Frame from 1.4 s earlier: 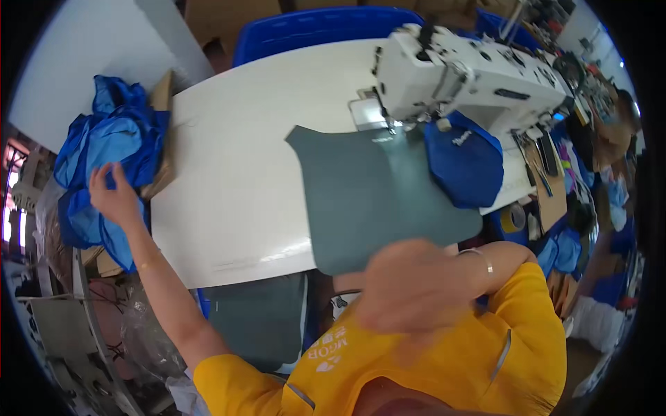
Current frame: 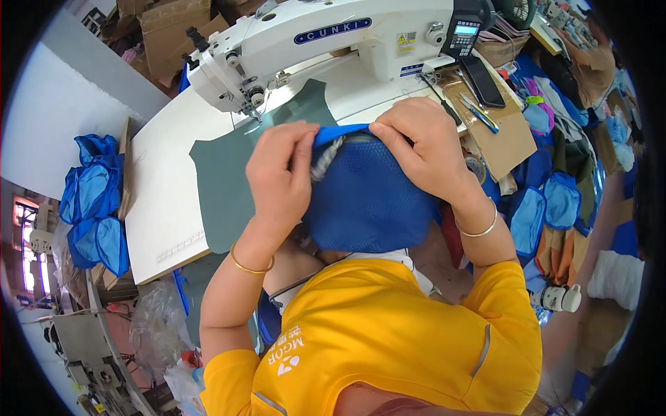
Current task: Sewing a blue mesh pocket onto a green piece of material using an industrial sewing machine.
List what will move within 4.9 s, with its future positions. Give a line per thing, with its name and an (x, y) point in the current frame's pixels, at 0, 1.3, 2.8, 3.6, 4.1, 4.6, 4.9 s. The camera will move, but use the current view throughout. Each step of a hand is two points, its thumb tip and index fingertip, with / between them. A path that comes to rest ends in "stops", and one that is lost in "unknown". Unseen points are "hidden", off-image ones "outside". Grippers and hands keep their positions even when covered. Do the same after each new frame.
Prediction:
blue mesh pocket: (369, 192) (267, 239) (249, 216) (247, 223) (251, 222) (257, 229) (256, 224)
green fabric panel: (265, 166) (283, 168) (294, 177) stops
left hand: (317, 142)/(309, 127) (236, 214)/(242, 204) (281, 252)/(260, 236) (279, 256)/(273, 238) (277, 256)/(269, 230) (268, 240)/(274, 239) (277, 250)/(279, 246)
right hand: (375, 130)/(381, 131) (322, 175)/(309, 146) (291, 252)/(276, 229) (290, 254)/(280, 237) (304, 250)/(296, 236) (307, 262)/(300, 245) (292, 262)/(284, 232)

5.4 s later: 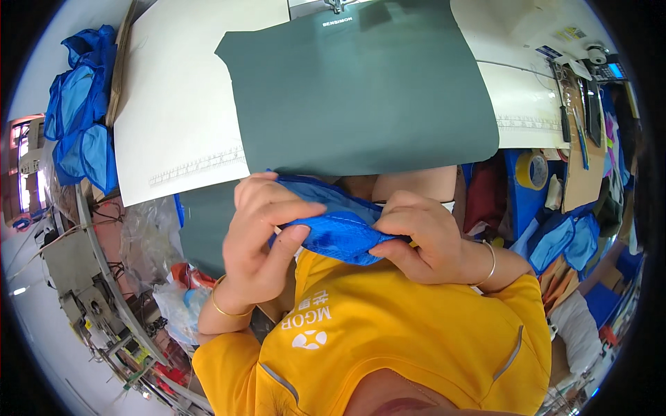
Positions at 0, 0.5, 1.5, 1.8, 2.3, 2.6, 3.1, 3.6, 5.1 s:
blue mesh pocket: (335, 227) (332, 237) (335, 239) (330, 232) (322, 222) (319, 186) (304, 128) (303, 119) (308, 120)
left hand: (309, 229)/(312, 208) (338, 260)/(343, 229) (323, 225)/(322, 221) (311, 209)/(307, 205) (293, 176)/(288, 170) (284, 105)/(277, 108) (327, 58)/(321, 51) (327, 55)/(321, 49) (329, 67)/(332, 54)
right hand: (362, 258)/(371, 233) (351, 261)/(360, 241) (345, 252)/(355, 218) (351, 241)/(359, 210) (346, 220)/(347, 204) (346, 177)/(349, 175) (342, 85)/(354, 109) (348, 81)/(362, 103) (338, 85)/(347, 111)

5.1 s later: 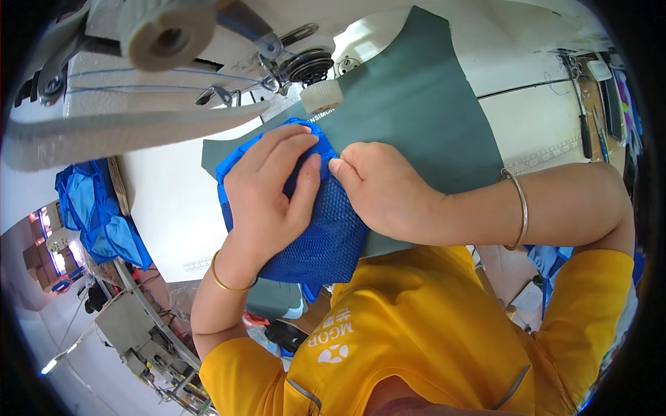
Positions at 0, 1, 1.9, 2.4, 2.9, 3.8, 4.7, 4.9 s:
blue mesh pocket: (307, 218) (288, 207) (290, 211) (288, 205) (288, 202) (275, 176) (270, 163) (268, 163)
green fabric panel: (369, 140) (369, 140) (369, 140) (369, 140) (369, 140) (366, 154) (363, 141) (361, 148)
left hand: (311, 155)/(311, 141) (324, 165)/(324, 142) (324, 165)/(321, 144) (330, 169)/(322, 143) (328, 168)/(323, 141) (319, 135)/(314, 110) (313, 120)/(308, 95) (311, 129)/(307, 102)
right hand: (328, 164)/(346, 184) (337, 163)/(354, 181) (337, 161)/(355, 182) (338, 157)/(356, 179) (336, 158)/(353, 177) (353, 105)/(345, 90) (348, 86)/(351, 76) (354, 95)/(360, 91)

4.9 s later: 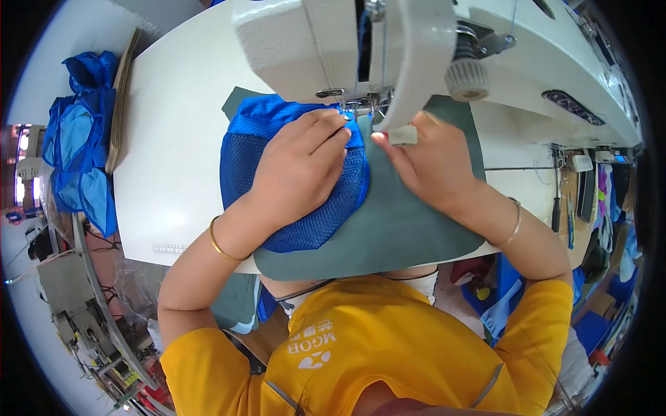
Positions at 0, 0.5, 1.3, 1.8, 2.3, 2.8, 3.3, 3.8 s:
blue mesh pocket: (291, 172) (290, 173) (292, 173) (293, 169) (289, 163) stops
green fabric panel: (373, 185) (365, 190) (373, 183) (374, 176) (370, 170) (367, 180) stops
left hand: (339, 155)/(347, 131) (332, 156)/(347, 132) (351, 165)/(355, 140) (355, 158)/(357, 132) (345, 153)/(347, 132) (326, 225)/(323, 219) (327, 152)/(341, 129) (327, 153)/(343, 134)
right hand: (386, 139)/(391, 137) (349, 158)/(354, 180) (370, 169)/(385, 165) (381, 164)/(376, 149) (375, 158)/(362, 135) (371, 165)/(380, 160) (347, 162)/(350, 187) (346, 164)/(350, 188)

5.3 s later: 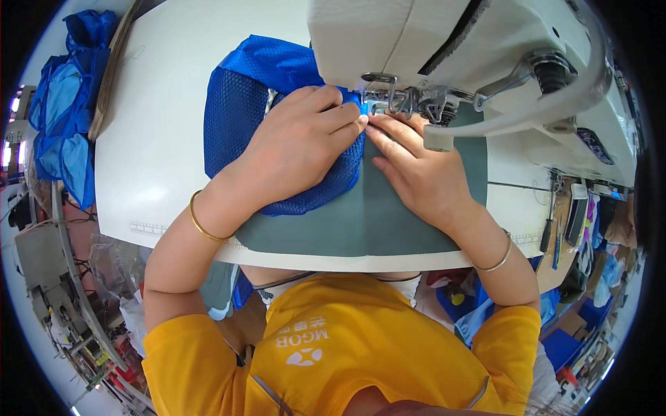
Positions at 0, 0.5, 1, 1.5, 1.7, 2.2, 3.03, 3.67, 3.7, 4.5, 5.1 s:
blue mesh pocket: (279, 127) (280, 122) (291, 119) (284, 111) (284, 111) (286, 121) (285, 130) (285, 129) (284, 129) (289, 130) (283, 150)
green fabric panel: (366, 161) (365, 156) (369, 165) (357, 166) (352, 164) (362, 160) (367, 160) (369, 157) (368, 157) (379, 157) (372, 164)
left hand: (342, 142)/(355, 123) (325, 157)/(344, 131) (294, 197)/(318, 175) (286, 157)/(308, 143) (292, 162)/(306, 144) (278, 173)/(304, 151) (297, 210)/(306, 190) (304, 208)/(305, 188) (303, 206)/(306, 187) (306, 199)/(321, 194) (335, 241)/(341, 224)
right hand: (386, 161)/(370, 131) (384, 157)/(369, 127) (395, 170)/(381, 146) (351, 158)/(347, 127) (351, 161)/(346, 129) (345, 181)/(336, 159) (343, 200)/(331, 178) (347, 199)/(331, 173) (347, 199)/(331, 173) (362, 214)/(372, 192) (370, 262)/(370, 234)

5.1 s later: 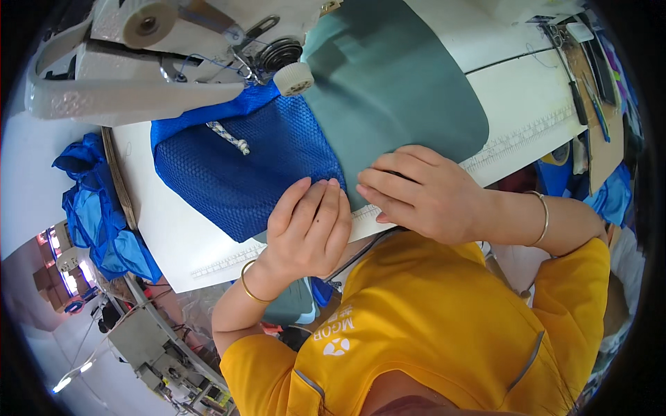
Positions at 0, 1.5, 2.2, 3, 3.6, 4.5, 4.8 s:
blue mesh pocket: (250, 161) (254, 154) (254, 157) (256, 152) (256, 149) (242, 136) (241, 132)
green fabric panel: (338, 125) (336, 121) (337, 117) (333, 110) (330, 111) (315, 94) (322, 96)
left hand: (340, 214)/(338, 196) (347, 211)/(346, 188) (320, 139)/(318, 115) (332, 130)/(307, 99) (338, 141)/(318, 112) (316, 126)/(303, 100) (323, 138)/(312, 110)
right hand: (392, 219)/(373, 191) (385, 201)/(363, 179) (387, 193)/(353, 175) (383, 186)/(354, 166) (381, 185)/(355, 166) (362, 155)/(336, 136) (362, 155)/(336, 134)

